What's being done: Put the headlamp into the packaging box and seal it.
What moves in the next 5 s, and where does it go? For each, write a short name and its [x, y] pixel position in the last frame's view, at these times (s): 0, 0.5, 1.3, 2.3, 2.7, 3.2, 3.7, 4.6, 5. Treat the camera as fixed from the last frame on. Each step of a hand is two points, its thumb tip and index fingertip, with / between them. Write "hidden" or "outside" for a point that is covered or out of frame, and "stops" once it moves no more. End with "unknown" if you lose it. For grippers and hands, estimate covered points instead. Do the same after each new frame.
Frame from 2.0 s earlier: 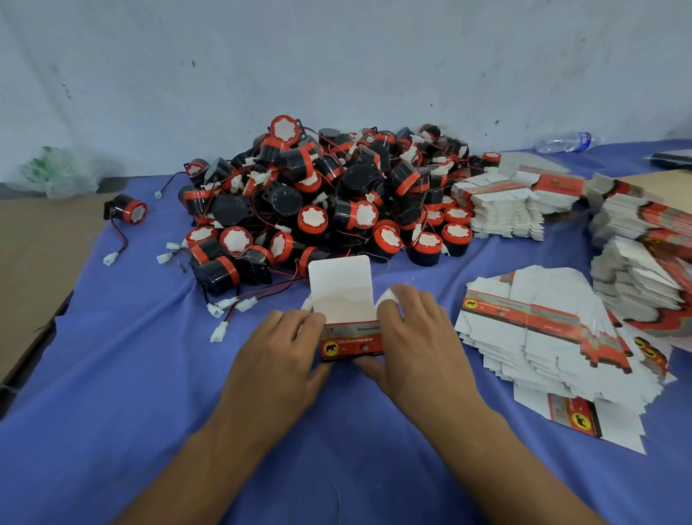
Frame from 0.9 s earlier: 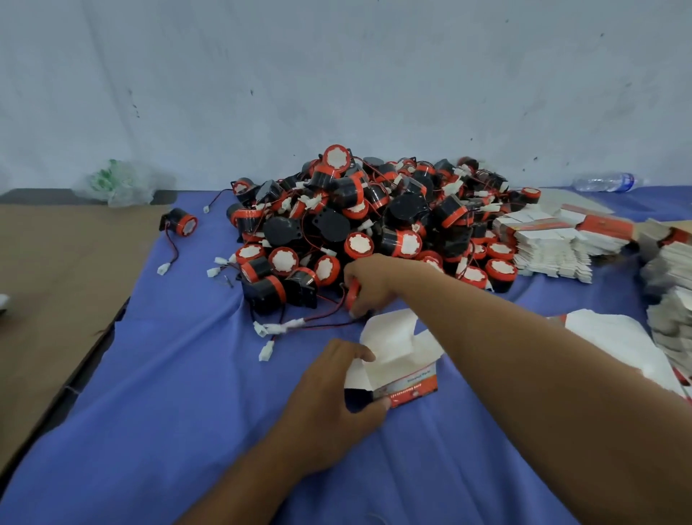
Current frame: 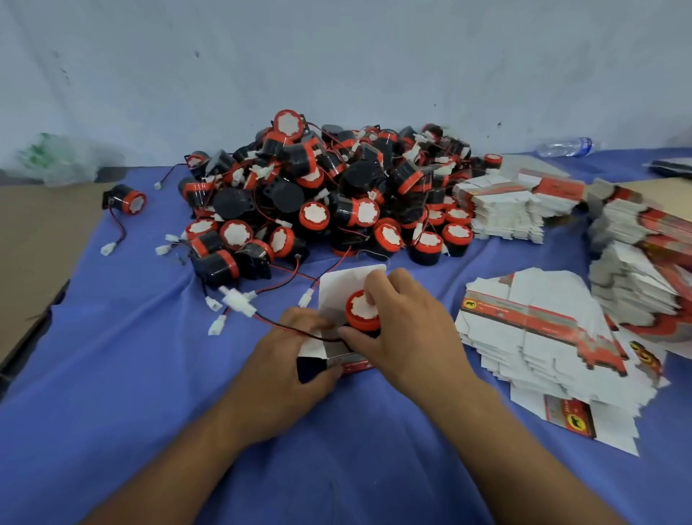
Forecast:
red and white packaging box: [344, 346] [347, 343] [347, 353] [338, 338] [332, 336] [337, 334] [348, 336] [337, 339] [339, 338]
black and red headlamp: [363, 311] [359, 329] [356, 339] hidden hidden [348, 318] [357, 319] hidden hidden
left hand: [342, 366]/[340, 324] [338, 361]/[341, 329] [334, 344]/[331, 317] [336, 361]/[309, 304] [337, 355]/[294, 299] [321, 339]/[295, 295] [329, 332]/[337, 310] [320, 336]/[319, 322] [329, 344]/[334, 313]
right hand: [336, 326]/[368, 297] [351, 315]/[358, 324] [353, 313]/[341, 315] [346, 345]/[336, 360] [345, 362]/[332, 356] [343, 354]/[331, 343] [378, 296]/[371, 286] [353, 329]/[348, 317] [343, 339]/[336, 309]

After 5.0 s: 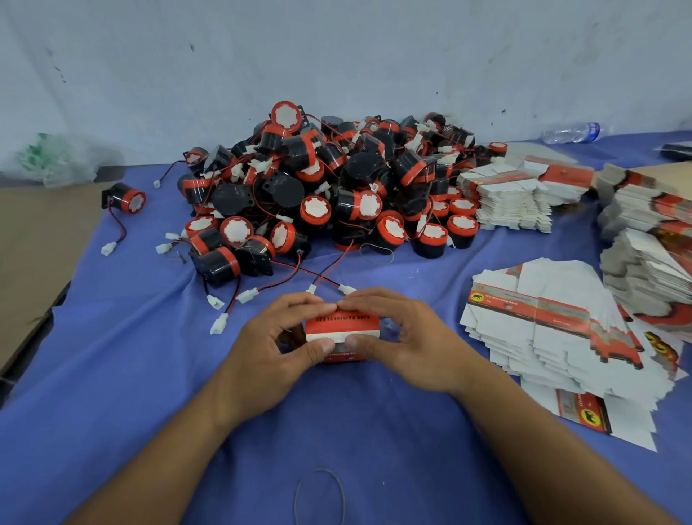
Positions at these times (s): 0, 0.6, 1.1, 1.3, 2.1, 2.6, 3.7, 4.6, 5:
red and white packaging box: [342, 333] [337, 337] [338, 340] [335, 340] [333, 326] [333, 335] [355, 350] [340, 332] hidden
left hand: [332, 340]/[336, 309] [330, 342]/[337, 307] [323, 340]/[335, 315] [326, 352]/[337, 321] [322, 346]/[334, 310] [322, 334]/[334, 311] [330, 320]/[338, 304] [357, 368]/[347, 307] unknown
right hand: [346, 335]/[339, 305] [351, 336]/[337, 302] [346, 323]/[325, 311] [343, 329]/[326, 303] [347, 330]/[346, 327] [341, 334]/[344, 333] [347, 303]/[331, 295] [339, 327]/[334, 296] unknown

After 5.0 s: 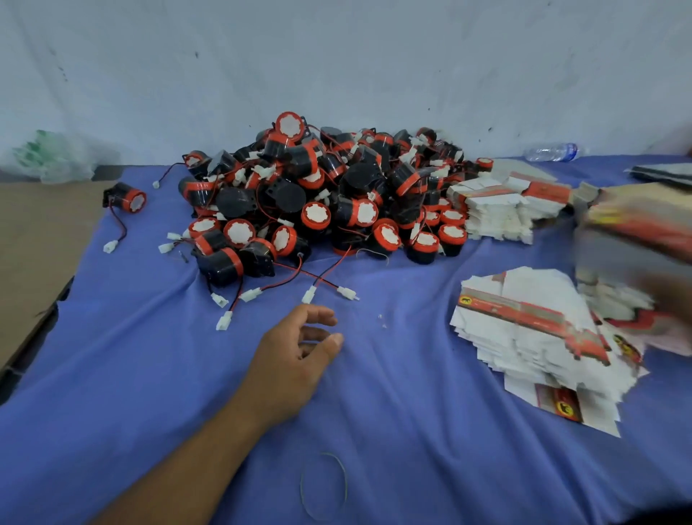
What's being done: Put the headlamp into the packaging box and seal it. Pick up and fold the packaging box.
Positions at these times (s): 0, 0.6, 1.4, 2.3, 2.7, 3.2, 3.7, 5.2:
red and white packaging box: [530, 318] [530, 318] [443, 266] [312, 305] [286, 301] [303, 316] [345, 334] [327, 291]

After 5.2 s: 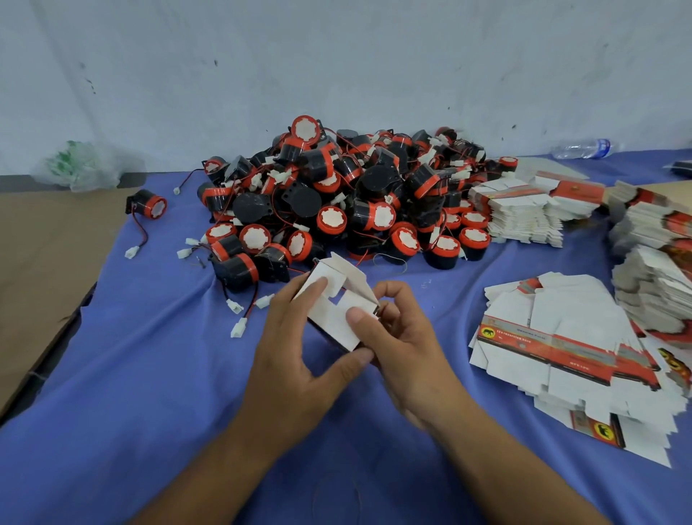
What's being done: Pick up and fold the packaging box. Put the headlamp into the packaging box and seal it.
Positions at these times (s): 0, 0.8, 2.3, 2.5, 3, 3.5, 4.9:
red and white packaging box: [341, 303] [351, 331] [353, 325] [339, 341] [345, 326] [249, 266] [347, 339]
black and red headlamp: [374, 215] [374, 215] [374, 215] [374, 215] [374, 215] [374, 215] [360, 287]
left hand: [366, 349]/[330, 275] [364, 363]/[332, 291] [368, 376]/[336, 267] [346, 371]/[337, 320] [348, 344]/[330, 310] [253, 286]/[218, 267] [334, 364]/[327, 313]
right hand: [351, 310]/[361, 306] [339, 331]/[335, 293] [340, 351]/[342, 281] [354, 371]/[347, 318] [361, 344]/[372, 317] [359, 337]/[352, 299] [368, 312]/[361, 264]

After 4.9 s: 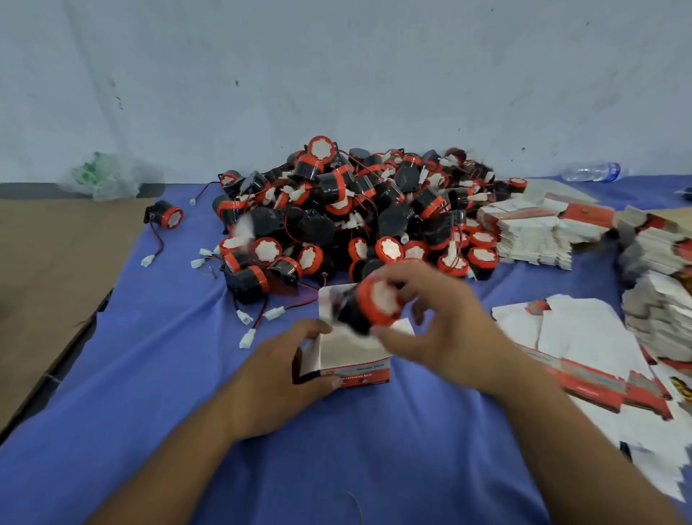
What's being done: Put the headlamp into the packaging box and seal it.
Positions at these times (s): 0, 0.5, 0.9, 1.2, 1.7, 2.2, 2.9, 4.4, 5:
red and white packaging box: [355, 355] [356, 354] [359, 374] [351, 379] [348, 370] [342, 375] [340, 355] [369, 356] [364, 352]
black and red headlamp: [370, 304] [365, 339] hidden hidden hidden hidden hidden [370, 345] hidden
left hand: [341, 379]/[335, 328] [328, 343]/[346, 335] [350, 353]/[355, 368] [342, 364]/[359, 382] [353, 366]/[334, 314] [335, 349]/[316, 311] [318, 354]/[330, 328] [351, 355]/[359, 341] [355, 369]/[356, 334]
right hand: [377, 329]/[371, 281] [375, 353]/[361, 352] [339, 332]/[337, 316] [335, 333]/[343, 338] [352, 337]/[329, 299] [342, 329]/[323, 313] [333, 354]/[317, 348] [377, 347]/[386, 346] [367, 369]/[347, 335]

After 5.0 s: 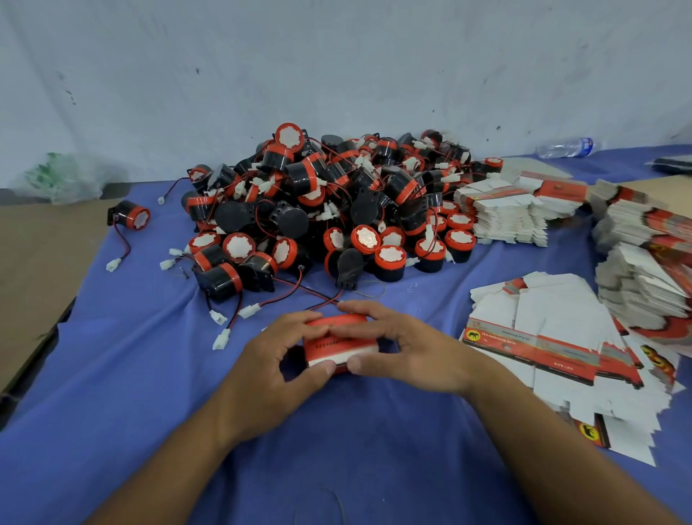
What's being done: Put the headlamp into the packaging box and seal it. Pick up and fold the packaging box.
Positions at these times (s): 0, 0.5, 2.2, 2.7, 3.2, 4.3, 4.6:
red and white packaging box: [549, 349] [549, 349] [549, 349] [549, 349] [528, 328] [315, 341] [308, 334]
left hand: [331, 362]/[331, 326] [321, 347]/[329, 315] [289, 350]/[304, 351] [299, 352]/[314, 355] [304, 352]/[319, 345] [274, 321]/[314, 308] [262, 314]/[302, 287]
right hand: [343, 362]/[321, 328] [346, 342]/[331, 319] unknown

